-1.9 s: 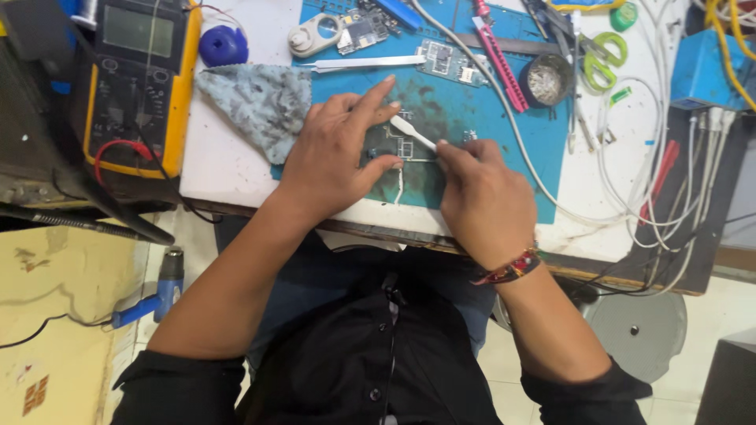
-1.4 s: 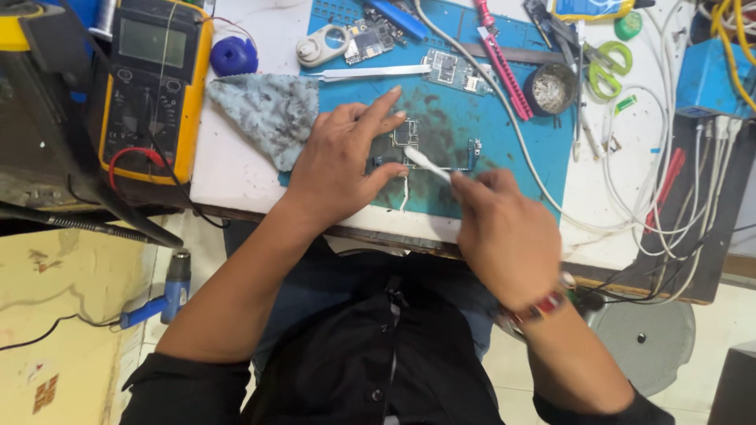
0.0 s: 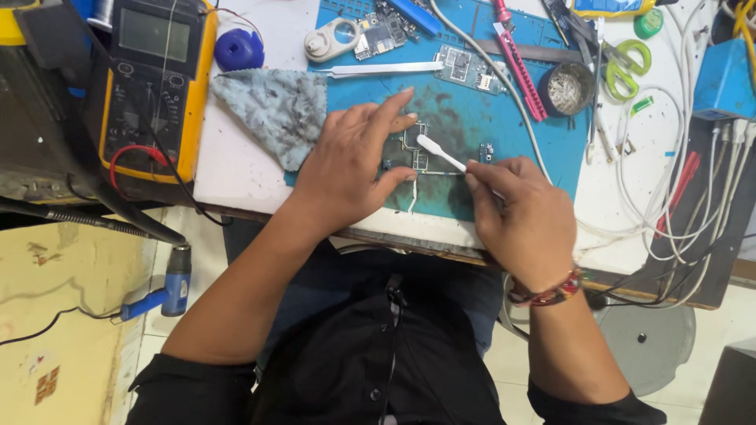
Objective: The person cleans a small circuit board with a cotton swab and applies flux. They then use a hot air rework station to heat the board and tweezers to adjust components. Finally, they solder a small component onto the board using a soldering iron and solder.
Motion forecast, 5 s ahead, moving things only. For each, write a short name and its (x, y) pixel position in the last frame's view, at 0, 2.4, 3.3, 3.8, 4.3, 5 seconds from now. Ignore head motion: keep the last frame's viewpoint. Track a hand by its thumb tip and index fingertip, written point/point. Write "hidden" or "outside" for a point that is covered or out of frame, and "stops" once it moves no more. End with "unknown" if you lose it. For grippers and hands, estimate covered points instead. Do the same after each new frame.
white and red toothbrush: (458, 165) (501, 164) (479, 166) (464, 171) (451, 170) (444, 147)
yellow squeeze bottle: hidden (329, 5) (402, 107) (400, 114) (391, 104) (389, 121)
left hand: (413, 178)/(406, 88) (348, 36)/(322, 9) (381, 95)/(390, 86) (375, 96)/(388, 85) (408, 128)/(398, 91) (394, 148)/(390, 117)
right hand: (468, 175)/(467, 162) (500, 179)/(514, 166) (486, 186)/(488, 168) (475, 190)/(473, 172) (463, 184)/(457, 167) (463, 179)/(453, 161)

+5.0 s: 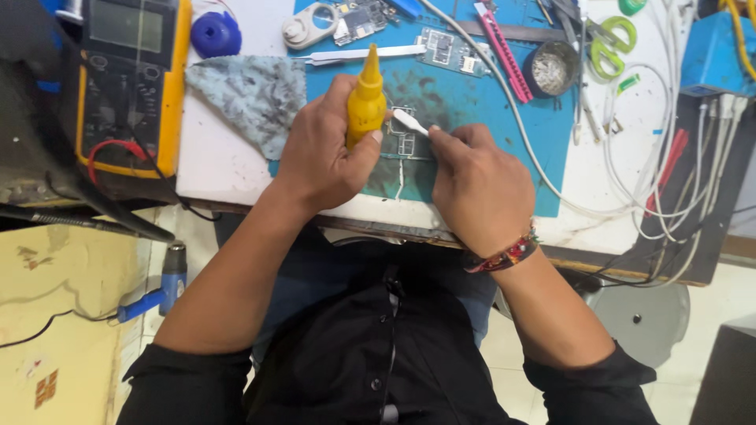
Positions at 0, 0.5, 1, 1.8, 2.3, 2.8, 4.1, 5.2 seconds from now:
white and red toothbrush: (424, 131) (427, 128) (432, 155) (430, 151) (421, 124) (437, 185) (474, 194) (423, 148)
yellow squeeze bottle: (366, 106) (365, 108) (370, 115) (367, 111) (370, 113) (371, 118) (382, 114) (358, 97)
left hand: (373, 134)/(367, 102) (372, 138)/(371, 106) (373, 138)/(367, 106) (373, 139)/(366, 97) (375, 142)/(366, 100) (374, 147)/(365, 109) (356, 103)/(370, 88) (333, 102)/(351, 77)
right hand: (444, 163)/(434, 145) (447, 164)/(432, 140) (455, 176)/(436, 144) (454, 178)/(432, 137) (454, 175)/(434, 133) (469, 220)/(450, 186) (481, 205)/(482, 187) (448, 178)/(431, 155)

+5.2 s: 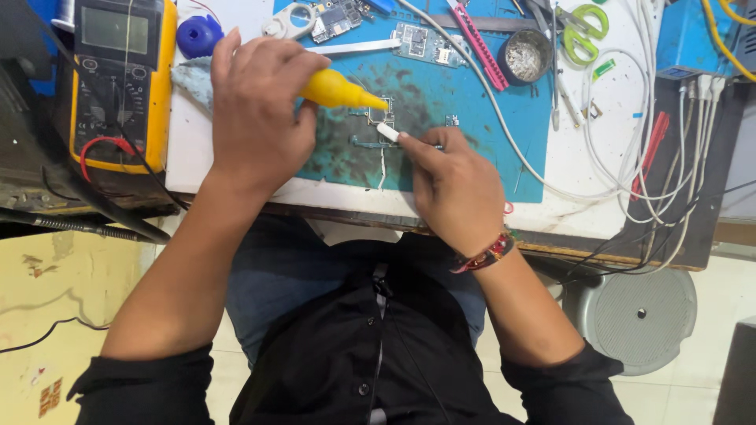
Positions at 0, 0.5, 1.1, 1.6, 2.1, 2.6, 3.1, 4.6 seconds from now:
white and red toothbrush: (397, 137) (388, 145) (394, 153) (386, 146) (387, 131) (393, 125) (393, 112) (398, 130)
yellow squeeze bottle: (327, 87) (281, 52) (218, 4) stops
small phone circuit board with long thin arm: (385, 123) (385, 123) (385, 123) (378, 129) stops
right hand: (422, 166)/(405, 143) (415, 165)/(394, 146) (410, 162)/(395, 147) (408, 158)/(393, 144) (412, 151)/(397, 136) (422, 146)/(406, 131) (417, 136)/(400, 120) (413, 142)/(395, 131)

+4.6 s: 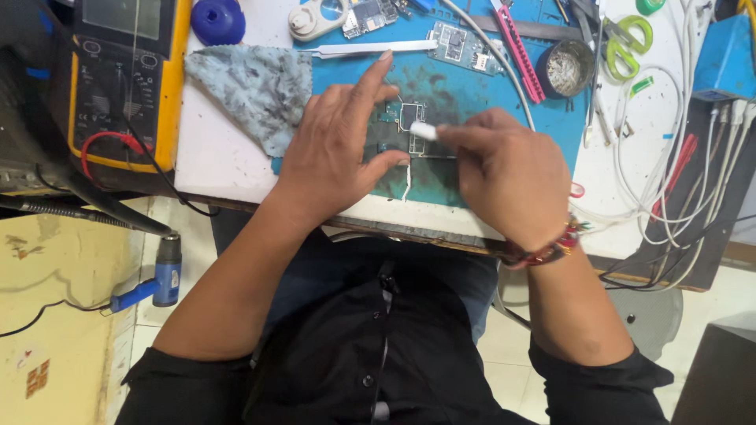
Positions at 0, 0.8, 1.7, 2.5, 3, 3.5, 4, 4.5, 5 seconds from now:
white and red toothbrush: (433, 133) (446, 131) (424, 147) (428, 150) (420, 137) (422, 118) (442, 86) (491, 106) (426, 113)
left hand: (407, 165)/(384, 55) (407, 166)/(387, 59) (405, 160)/(391, 65) (404, 164)/(390, 70) (403, 164)/(390, 73) (403, 163)/(389, 72) (403, 161)/(389, 76) stops
right hand: (449, 148)/(431, 134) (458, 144)/(441, 132) (453, 149)/(428, 136) (448, 161)/(433, 146) (452, 164)/(431, 144) (452, 154)/(430, 129) (464, 114)/(451, 97) (505, 131)/(498, 112) (443, 129)/(432, 114)

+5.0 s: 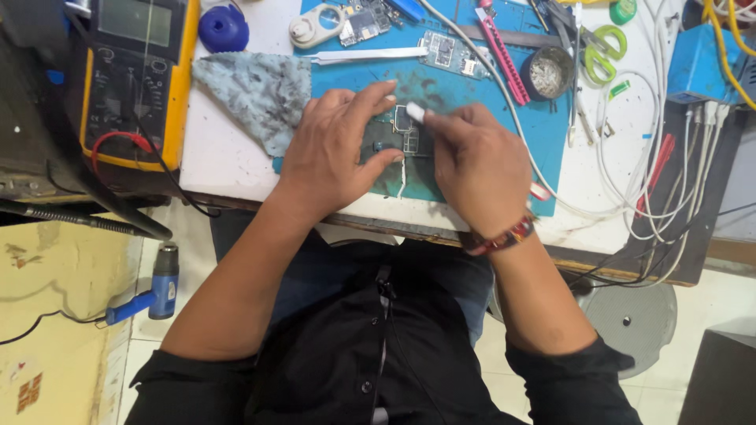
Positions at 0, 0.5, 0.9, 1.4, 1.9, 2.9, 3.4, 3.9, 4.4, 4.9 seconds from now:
white and red toothbrush: (422, 116) (425, 101) (545, 91) (591, 138) stops
metal tweezers: (363, 54) (363, 54) (363, 54) (363, 54) (367, 51) (485, 232) (614, 255) (565, 267) (535, 275) (515, 280)
left hand: (401, 158)/(391, 80) (400, 161)/(392, 85) (397, 158)/(398, 90) (386, 137)/(396, 87) (329, 55)/(324, 51) (409, 267)/(400, 263) (378, 269)/(377, 249) (221, 263)/(221, 266) (246, 223)/(249, 234) (217, 231)/(218, 244)
right hand: (438, 129)/(428, 116) (440, 116)/(431, 105) (556, 107)/(549, 105) (514, 140)/(525, 131) (508, 145)/(519, 137) (502, 223)/(486, 220) (617, 250)/(580, 240) (458, 283)/(457, 294) (431, 198)/(434, 216) (502, 273)/(490, 293)

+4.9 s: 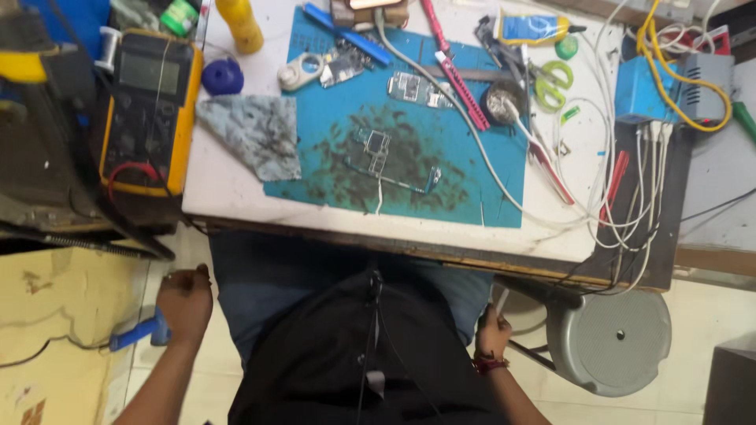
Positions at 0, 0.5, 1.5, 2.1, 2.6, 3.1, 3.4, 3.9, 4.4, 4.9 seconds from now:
metal tweezers: (501, 305) (517, 366) (395, 234) (446, 202) (446, 180) (447, 175) (443, 173) (444, 174) (443, 175) (438, 175)
black and yellow hot air gun with hose: (45, 130) (41, 157) (351, 229) (186, 154) (308, 67) (311, 69) (309, 70) (310, 60) (309, 68) (315, 73)
left hand: (206, 270)/(206, 283) (84, 202)/(51, 191) (356, 366)/(346, 357) (236, 117)/(235, 123) (330, 30)/(324, 68) (340, 39)/(335, 71) (348, 43)/(333, 76) (341, 38)/(330, 75) (336, 39)/(328, 69) (346, 47)/(337, 77)
right hand: (487, 298)/(478, 319) (504, 345)/(481, 334) (369, 226)/(379, 213) (422, 211)/(431, 190) (423, 184)/(428, 165) (419, 178)/(423, 166) (417, 178)/(422, 166) (416, 180)/(421, 166) stops

